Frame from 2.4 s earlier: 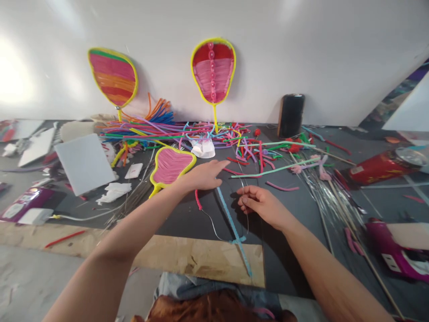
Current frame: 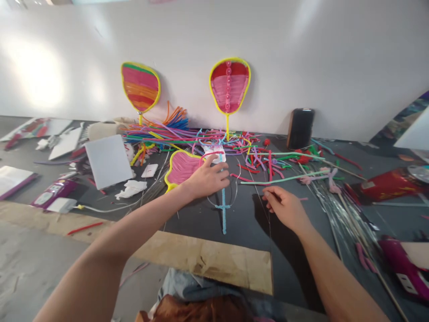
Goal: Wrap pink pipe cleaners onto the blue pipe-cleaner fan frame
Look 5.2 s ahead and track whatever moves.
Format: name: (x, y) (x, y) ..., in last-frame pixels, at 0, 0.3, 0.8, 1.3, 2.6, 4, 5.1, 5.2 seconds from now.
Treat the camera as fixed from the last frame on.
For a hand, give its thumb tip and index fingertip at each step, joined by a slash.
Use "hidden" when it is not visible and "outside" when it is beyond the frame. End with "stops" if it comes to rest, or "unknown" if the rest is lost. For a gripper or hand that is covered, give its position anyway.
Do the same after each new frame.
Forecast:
blue pipe-cleaner fan frame with wire loop: (223, 189) (234, 181) (263, 159) (265, 158) (243, 158) (233, 160) (229, 161) (230, 161)
left hand: (223, 179)/(222, 183) (230, 167)/(230, 170) (229, 160)/(231, 149) (239, 208)/(247, 206) (252, 189)/(250, 193) (244, 186)/(241, 191) (242, 185)/(239, 189) (241, 184)/(238, 188)
right hand: (264, 193)/(262, 193) (249, 201)/(243, 200) (253, 193)/(249, 194) (251, 189)/(247, 192) (243, 196)/(239, 209) (239, 198)/(239, 210) (239, 201)/(232, 203) (240, 203)/(232, 202)

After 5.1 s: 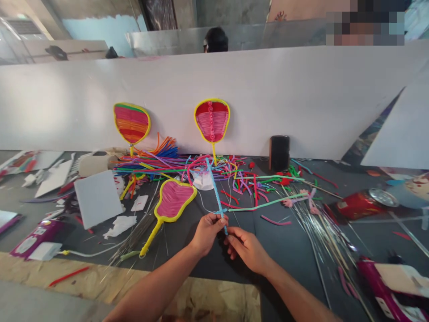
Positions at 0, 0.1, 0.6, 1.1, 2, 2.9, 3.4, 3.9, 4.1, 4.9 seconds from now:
blue pipe-cleaner fan frame with wire loop: (217, 193) (217, 193) (200, 193) (199, 195) (200, 195) (188, 194) (179, 187) (186, 182) (187, 183) (204, 195)
long mint-green pipe cleaner: (267, 204) (267, 204) (266, 204) (276, 193) (289, 225) stops
long pink pipe cleaner: (255, 191) (255, 191) (255, 191) (255, 191) (235, 214) (235, 234) (229, 270) (251, 244) (247, 200) (234, 212)
short purple pipe cleaner: hidden hidden hidden hidden hidden (188, 305) (200, 271) (210, 244) (234, 211) (234, 198)
left hand: (229, 219)/(227, 220) (228, 218)/(227, 220) (211, 219)/(210, 218) (209, 220)/(209, 220) (209, 220)/(209, 220) (198, 216)/(199, 208) (191, 214)/(193, 205) (195, 219)/(198, 208) (196, 219)/(199, 210) (216, 224)/(216, 222)
right hand: (227, 235)/(222, 235) (228, 238)/(222, 234) (251, 212)/(243, 208) (262, 189)/(262, 192) (233, 213)/(232, 218) (250, 201)/(248, 196) (206, 305)/(207, 291) (226, 245)/(226, 249) (249, 213)/(245, 212) (216, 236)/(215, 239)

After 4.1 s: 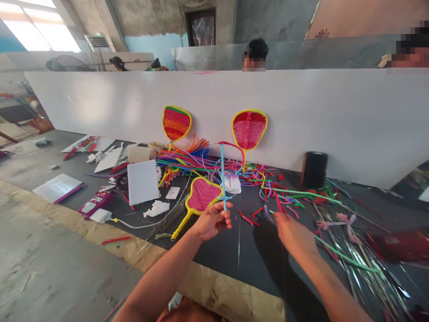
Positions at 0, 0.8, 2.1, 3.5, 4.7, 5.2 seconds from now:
blue pipe-cleaner fan frame with wire loop: (223, 179) (236, 194) (263, 196) (270, 205) (255, 211) (255, 210)
short purple pipe cleaner: (267, 214) (277, 198) stops
left hand: (229, 213)/(231, 206) (248, 222)/(245, 221) (259, 232)/(255, 236) (259, 236)/(255, 236) (250, 226)/(250, 226) (249, 224)/(248, 227)
right hand: (278, 221)/(273, 220) (246, 233)/(242, 237) (253, 227)/(249, 228) (260, 225)/(256, 230) stops

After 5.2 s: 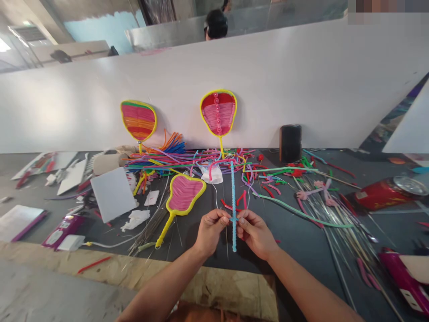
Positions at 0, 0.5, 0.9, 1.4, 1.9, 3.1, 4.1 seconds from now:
blue pipe-cleaner fan frame with wire loop: (234, 200) (236, 197) (234, 198) (235, 197) (234, 200) (247, 191) (210, 184)
long pink pipe cleaner: (245, 201) (245, 201) (245, 201) (245, 201) (245, 201) (259, 203) (258, 208)
left hand: (229, 217)/(229, 219) (229, 217)/(230, 216) (228, 216)/(227, 218) (227, 214)/(227, 213) (226, 212)/(225, 215) (242, 233)/(239, 228) (227, 217)/(225, 217)
right hand: (238, 219)/(239, 219) (240, 218)/(240, 219) (239, 218)/(240, 220) (239, 217)/(240, 219) (239, 218)/(240, 217) (247, 214)/(248, 214) (246, 212)/(244, 207)

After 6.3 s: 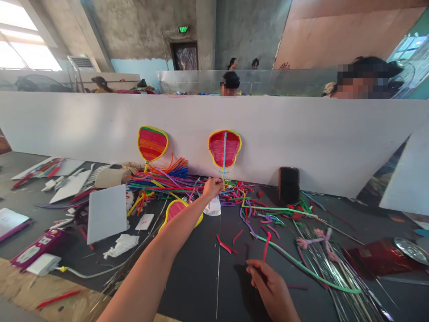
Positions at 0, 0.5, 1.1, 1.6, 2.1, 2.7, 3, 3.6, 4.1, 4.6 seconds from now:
blue pipe-cleaner fan frame with wire loop: hidden hidden (222, 157) (221, 171) (239, 200) (317, 219) (360, 219) (331, 222) (280, 210) (263, 217)
long pink pipe cleaner: (265, 255) (265, 255) (263, 255) (262, 253) (260, 283) stops
right hand: (249, 268)/(244, 264) (250, 268)/(244, 265) (250, 269)/(244, 266) (250, 271)/(244, 262) (262, 272)/(255, 255) (283, 255)/(278, 256) (322, 245)/(319, 243) (299, 242)/(300, 241) (267, 257)/(265, 254) (257, 263)/(252, 264)

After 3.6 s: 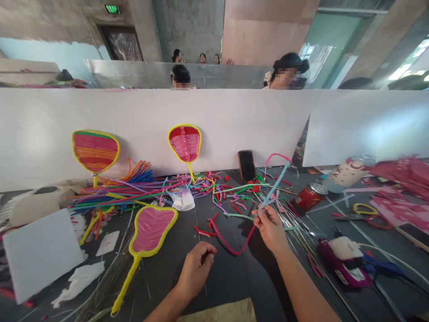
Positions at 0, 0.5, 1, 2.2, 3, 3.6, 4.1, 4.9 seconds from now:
blue pipe-cleaner fan frame with wire loop: (275, 186) (240, 188) (228, 198) (233, 207) (236, 210) (228, 199) (186, 243) (206, 256)
long pink pipe cleaner: (237, 253) (237, 253) (237, 253) (237, 253) (237, 253) (237, 253) (242, 245) (235, 239)
left hand: (210, 255)/(215, 255) (227, 231)/(225, 223) (234, 221)/(233, 230) (237, 229)/(239, 239) (235, 225)/(233, 226) (227, 221)/(226, 223) (182, 268)/(178, 271) (175, 266)/(173, 249)
right hand: (258, 208)/(259, 208) (237, 229)/(235, 228) (229, 238)/(226, 241) (238, 229)/(237, 230) (242, 226)/(241, 229) (244, 225)/(241, 218) (227, 243)/(225, 239) (229, 220)/(227, 216)

